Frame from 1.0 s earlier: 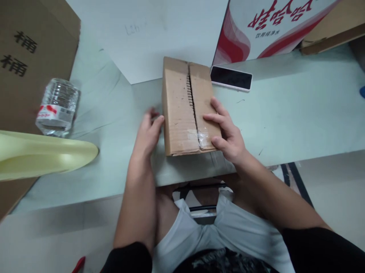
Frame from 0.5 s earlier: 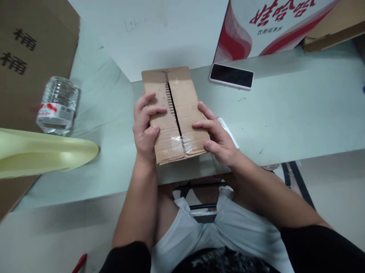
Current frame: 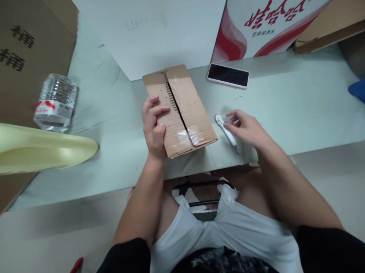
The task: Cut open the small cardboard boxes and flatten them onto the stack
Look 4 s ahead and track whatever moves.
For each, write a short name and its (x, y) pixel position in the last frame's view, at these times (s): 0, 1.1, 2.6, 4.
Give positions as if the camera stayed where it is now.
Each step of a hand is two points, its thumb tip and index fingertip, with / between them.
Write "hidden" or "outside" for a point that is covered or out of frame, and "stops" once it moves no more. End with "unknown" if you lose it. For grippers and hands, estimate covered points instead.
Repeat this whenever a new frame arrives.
small brown cardboard box: (180, 111) (186, 108) (189, 107) (189, 106)
white utility knife: (227, 133) (255, 146) (264, 161) (280, 151)
left hand: (164, 122)/(168, 114) (180, 122)/(181, 112) (184, 126)/(181, 114) (180, 127)/(178, 113)
right hand: (227, 121)/(227, 116) (224, 134)/(226, 131) (215, 139)/(222, 142) (216, 141)/(226, 141)

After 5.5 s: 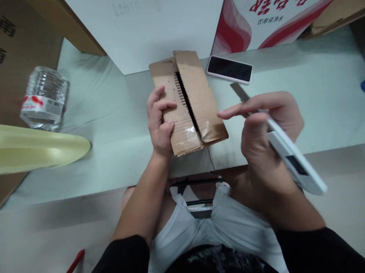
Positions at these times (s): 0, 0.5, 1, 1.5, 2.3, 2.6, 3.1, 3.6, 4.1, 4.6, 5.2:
small brown cardboard box: (188, 102) (184, 101) (187, 102) (188, 101) (184, 96) (186, 95) (185, 95) (182, 94) stops
white utility knife: (282, 143) (253, 142) (274, 138) (269, 139) (256, 147) (262, 148) (260, 148) (239, 152) (259, 149) (243, 152) (231, 150)
left hand: (174, 126)/(173, 111) (174, 123)/(175, 109) (172, 124)/(175, 109) (174, 122)/(170, 96) (199, 117)/(196, 127) (201, 122)/(198, 130) (208, 135)/(207, 117) (202, 134)/(204, 123) (198, 132)/(201, 122) (195, 132)/(200, 124) (196, 131)/(200, 125)
right hand: (230, 112)/(230, 113) (200, 127)/(216, 117) (219, 112)/(234, 108) (215, 120)/(234, 110) (201, 134)/(220, 117) (206, 126)/(223, 116) (208, 122)/(226, 117) (208, 131)/(211, 128) (215, 119)/(230, 117) (209, 126)/(215, 126) (208, 129)/(207, 127)

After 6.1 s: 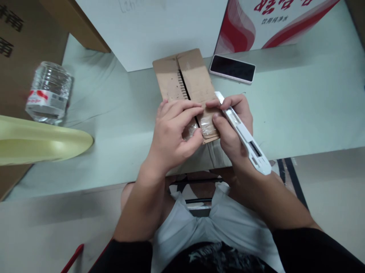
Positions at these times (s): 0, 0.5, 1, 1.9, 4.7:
small brown cardboard box: (185, 91) (188, 90) (169, 84) (165, 75) (180, 115)
white utility knife: (244, 134) (238, 127) (234, 123) (216, 127) hidden
left hand: (197, 130)/(208, 118) (207, 137)/(209, 118) (143, 118)/(121, 88) (133, 112)/(129, 96) unknown

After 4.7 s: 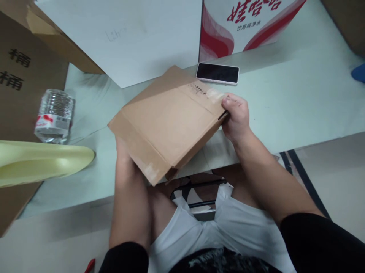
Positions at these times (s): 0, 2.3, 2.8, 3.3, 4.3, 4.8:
small brown cardboard box: (168, 123) hidden outside outside outside outside
right hand: (222, 95)/(214, 107) outside (351, 23)/(358, 22) outside outside outside

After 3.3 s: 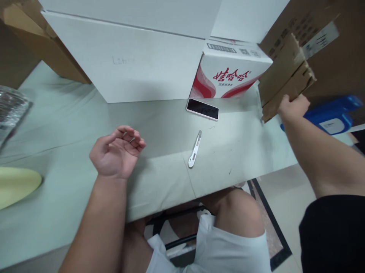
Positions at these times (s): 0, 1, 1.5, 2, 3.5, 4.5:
small brown cardboard box: (284, 77) (301, 63) (303, 67) hidden (258, 94) (258, 94)
left hand: (114, 135)/(126, 131) (116, 135)/(129, 132) (120, 137)/(133, 133) (127, 136)/(137, 134) (108, 139)/(123, 139) (11, 147)/(46, 146)
right hand: (285, 98)/(287, 96) (305, 88)/(304, 82) (312, 87)/(310, 79) unknown

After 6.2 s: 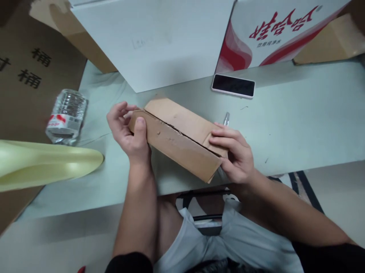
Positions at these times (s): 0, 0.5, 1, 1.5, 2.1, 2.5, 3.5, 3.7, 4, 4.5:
white utility knife: (226, 121) (226, 121) (226, 121) (226, 121) (226, 121) (224, 132) (253, 177) (243, 181) (229, 185) (243, 185)
small brown cardboard box with shiny tape: (178, 140) (170, 132) (203, 102) (197, 125) (185, 126) (183, 127) (176, 128) stops
left hand: (143, 120)/(126, 105) (121, 119)/(129, 110) (165, 117)/(178, 134) (161, 132)/(163, 109) (171, 130)/(174, 115) (170, 130)/(175, 116) (190, 140)/(174, 106) (190, 139)/(174, 106) (187, 146)/(175, 104) (188, 142)/(175, 105)
right hand: (217, 159)/(212, 139) (234, 135)/(223, 117) (221, 153)/(213, 123) (209, 165)/(196, 146) (229, 140)/(213, 126) (221, 135)/(218, 123) (202, 146)/(202, 141) unknown

